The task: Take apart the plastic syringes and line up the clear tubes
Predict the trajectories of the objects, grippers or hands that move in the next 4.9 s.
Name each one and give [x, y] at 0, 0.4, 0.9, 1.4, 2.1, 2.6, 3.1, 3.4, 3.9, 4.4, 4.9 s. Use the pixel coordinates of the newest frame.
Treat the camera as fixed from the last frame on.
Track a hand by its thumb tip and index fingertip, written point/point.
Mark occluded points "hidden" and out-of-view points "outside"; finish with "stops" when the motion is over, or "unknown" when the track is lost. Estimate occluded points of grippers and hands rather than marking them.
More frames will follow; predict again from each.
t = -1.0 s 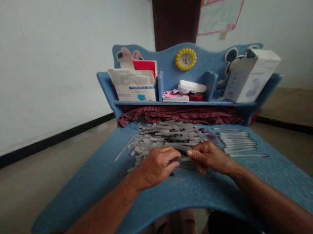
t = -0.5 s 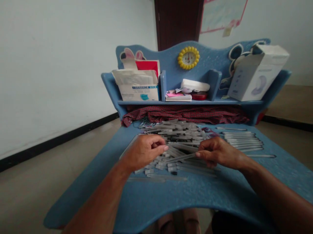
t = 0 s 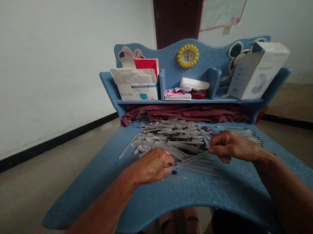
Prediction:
clear plastic tube: [192, 159] [190, 161] [189, 153] [185, 145] [178, 144] [177, 145] [175, 144] [175, 144] [177, 144] [179, 145] [218, 125]
left hand: [168, 169]/[169, 174] [168, 169]/[168, 173] [167, 160]/[170, 163] [166, 143]/[167, 140] [162, 137]/[160, 138] [163, 138]/[161, 140] [159, 134]/[158, 137] [159, 135]/[158, 139] [163, 135]/[161, 140] [170, 143]/[170, 144] [173, 147]/[172, 148]
right hand: [208, 154]/[221, 157] [202, 156]/[214, 160] [204, 145]/[215, 154] [203, 149]/[209, 155] [191, 150]/[196, 158] [191, 151]/[194, 158] [193, 152]/[191, 153] [192, 154]/[190, 156] [191, 150]/[190, 154] [191, 150]/[190, 152] [224, 130]/[223, 133]

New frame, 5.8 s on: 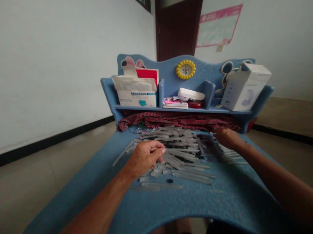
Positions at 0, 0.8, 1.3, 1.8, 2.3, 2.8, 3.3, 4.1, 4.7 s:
clear plastic tube: [192, 178] [186, 176] [186, 183] [188, 181] [179, 167] [186, 165] [178, 161] [169, 147] [171, 149]
left hand: [166, 150]/[165, 153] [172, 165]/[172, 168] [173, 167]/[173, 169] [176, 173]/[177, 172] [175, 171]/[174, 177] [175, 167]/[176, 168] [174, 165]/[178, 163] [168, 152]/[169, 152] [169, 155]/[169, 155]
right hand: [216, 135]/[213, 134] [203, 178]/[203, 180] [203, 183]/[201, 183] [205, 188]/[206, 192] [185, 169]/[183, 167] [194, 166]/[195, 167] [186, 167]/[185, 168] [195, 161]/[195, 163] [192, 159]/[194, 160]

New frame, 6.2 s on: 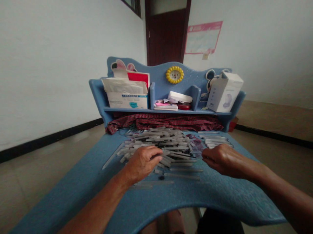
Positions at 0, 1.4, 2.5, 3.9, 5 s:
clear plastic tube: hidden [162, 148] [162, 149] [167, 158] [169, 161]
small black cap: [161, 177] [161, 177] [174, 153] [172, 155] [174, 157]
left hand: [161, 157]/[164, 156] [162, 154]/[163, 153] [161, 156]/[162, 155] [164, 165]/[165, 164] [165, 167]/[166, 168]
right hand: [206, 158]/[211, 164] [185, 173]/[188, 178] [175, 156]/[176, 154] [174, 157]/[172, 154] [174, 160]/[176, 163]

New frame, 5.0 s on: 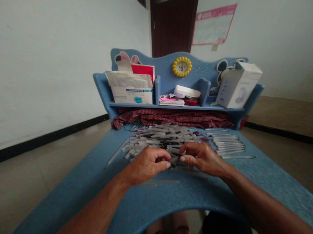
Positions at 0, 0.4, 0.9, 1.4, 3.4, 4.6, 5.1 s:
clear plastic tube: [175, 159] [175, 160] [174, 161] [173, 162] [185, 161] [174, 149] [175, 146]
left hand: [170, 165]/[171, 167] [170, 166]/[171, 168] [170, 166]/[171, 168] [170, 166]/[173, 165] [167, 167]/[168, 168] [158, 142]/[155, 149] [158, 138]/[155, 147]
right hand: [180, 159]/[182, 162] [180, 158]/[185, 166] [179, 159]/[184, 165] [178, 159]/[186, 170] [198, 157]/[204, 161] [186, 155]/[189, 163] [185, 153]/[186, 159]

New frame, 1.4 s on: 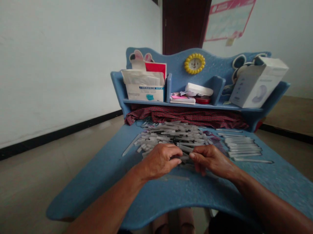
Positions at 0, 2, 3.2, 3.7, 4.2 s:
clear plastic tube: [185, 157] [197, 157] [188, 144] [188, 142] [189, 149]
left hand: [181, 161]/[183, 160] [177, 162]/[178, 164] [170, 137]/[167, 143] [169, 134]/[166, 142] [177, 144]/[177, 149]
right hand: [189, 155]/[197, 166] [210, 155]/[215, 159] [198, 152]/[200, 160] [196, 150]/[196, 156] [195, 152]/[192, 153]

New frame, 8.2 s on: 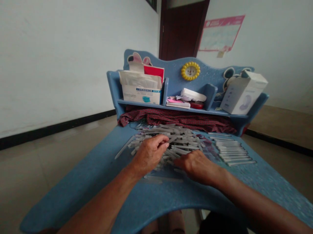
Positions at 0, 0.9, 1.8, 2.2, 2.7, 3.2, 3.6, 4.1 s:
clear plastic tube: [169, 147] [175, 143] [161, 137] hidden hidden hidden hidden hidden
thin plastic rod with dark end: hidden hidden hidden hidden hidden hidden [191, 141] [199, 132]
left hand: [167, 145]/[170, 144] [171, 148]/[172, 146] [160, 142]/[160, 142] [159, 144]/[161, 143] [165, 144]/[166, 145] [170, 136]/[169, 139] [193, 136]/[191, 140] [183, 130]/[182, 137]
right hand: [185, 164]/[182, 168] [188, 149]/[189, 150] [191, 165]/[190, 168] [190, 158]/[188, 155] [191, 154]/[187, 152] [186, 149]/[187, 150] [187, 144]/[186, 144] [201, 131]/[199, 134]

